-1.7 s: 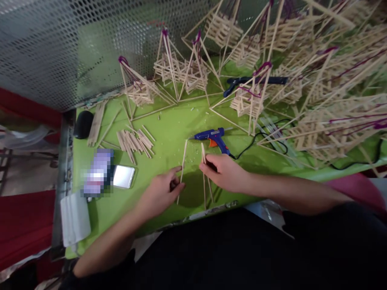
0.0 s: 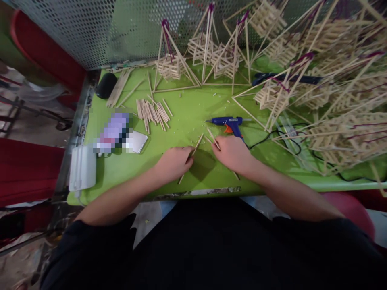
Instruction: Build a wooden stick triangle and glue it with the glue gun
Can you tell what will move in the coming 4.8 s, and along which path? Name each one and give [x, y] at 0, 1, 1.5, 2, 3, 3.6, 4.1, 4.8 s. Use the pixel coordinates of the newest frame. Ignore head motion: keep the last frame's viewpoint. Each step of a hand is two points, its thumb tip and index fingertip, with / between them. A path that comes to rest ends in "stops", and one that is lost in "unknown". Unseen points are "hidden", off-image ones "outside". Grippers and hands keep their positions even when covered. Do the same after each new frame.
long thin wooden stick: [221, 157] [215, 176] [212, 188] [213, 184] [211, 178] stops
left hand: [190, 157]/[193, 154] [170, 149]/[183, 140] [179, 191]/[178, 180] [181, 184]/[180, 179] [182, 183]/[178, 177] [180, 181]/[179, 177] [182, 181]/[183, 177] [183, 181]/[185, 178]
right hand: [214, 144]/[217, 149] [205, 168]/[210, 165] [235, 185]/[236, 174] [241, 176]/[243, 169] [239, 176]/[239, 170] [241, 175]/[239, 171] [240, 176]/[233, 170] [240, 177]/[233, 169]

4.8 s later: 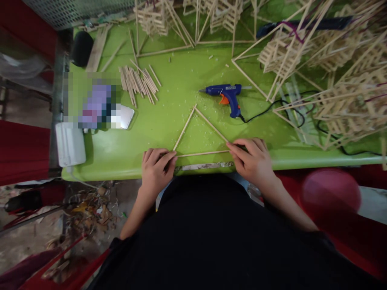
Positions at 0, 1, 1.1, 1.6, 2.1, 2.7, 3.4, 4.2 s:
blue hot glue gun: [227, 92] [227, 92] [227, 92] [227, 92] [227, 92] [227, 92] [227, 92] [230, 63]
left hand: [174, 157]/[176, 154] [174, 157]/[176, 148] [174, 156]/[176, 149] [174, 156]/[176, 149] [174, 157]/[176, 151] [174, 157]/[176, 150] [165, 153]/[167, 143] [148, 78]/[151, 85]
right hand: [233, 152]/[226, 144] [232, 154]/[225, 146] [233, 154]/[226, 145] [228, 154]/[224, 143] [229, 155]/[224, 142] [233, 155]/[230, 142] [243, 124]/[245, 113] [228, 86]/[239, 84]

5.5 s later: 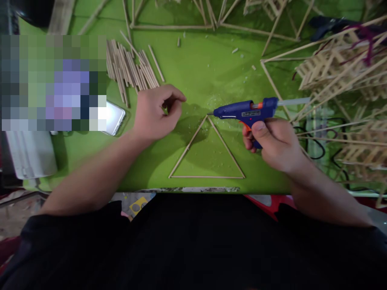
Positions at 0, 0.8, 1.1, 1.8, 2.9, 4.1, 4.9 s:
blue hot glue gun: [251, 113] [254, 114] [259, 112] [251, 111] [251, 111] [285, 106] hidden
left hand: [179, 104]/[187, 105] [181, 105]/[186, 106] [181, 102]/[185, 104] [181, 101]/[188, 105] [180, 102]/[188, 106] [180, 105]/[186, 104] [172, 93]/[177, 95]
right hand: [251, 121]/[245, 140] [256, 124]/[256, 149] [261, 121]/[253, 139] [255, 120]/[249, 138] [253, 121]/[251, 142] [281, 123]/[262, 126] unknown

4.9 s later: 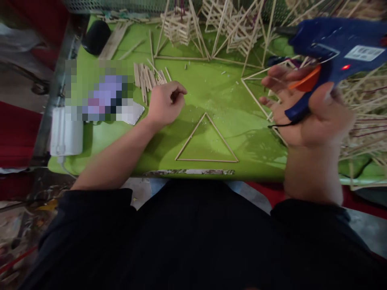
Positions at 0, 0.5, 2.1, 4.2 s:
blue hot glue gun: [339, 50] [351, 24] [244, 73] hidden
wooden stick pyramid model with purple string: [366, 135] [366, 135] hidden outside
left hand: [182, 94]/[185, 96] [176, 87]/[177, 90] unknown
right hand: [319, 82]/[291, 79] [320, 51]/[295, 40] [231, 88]/[227, 91] unknown

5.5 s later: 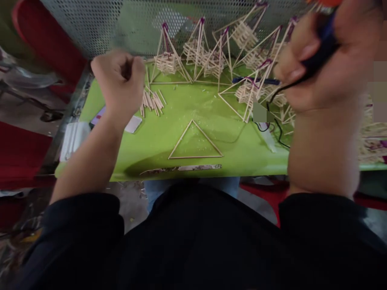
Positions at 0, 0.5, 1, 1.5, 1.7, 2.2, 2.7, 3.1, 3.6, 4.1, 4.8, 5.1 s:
blue hot glue gun: [327, 28] [254, 86] [219, 114] [198, 131] [209, 118] [219, 101] [217, 103] [215, 106] stops

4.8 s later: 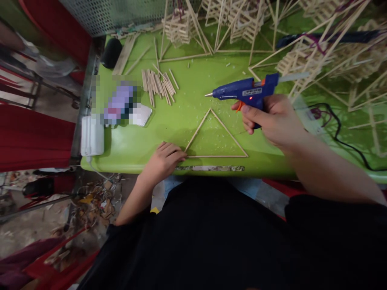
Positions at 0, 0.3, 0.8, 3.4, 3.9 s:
blue hot glue gun: [249, 92] [247, 93] [229, 126] hidden [229, 126]
left hand: [183, 156]/[186, 156] [183, 156]/[185, 155] [147, 60]/[158, 73] [180, 103]/[176, 106] [154, 101]/[160, 97]
right hand: [238, 106]/[235, 111] [237, 108]/[234, 112] [226, 141]/[220, 139] unknown

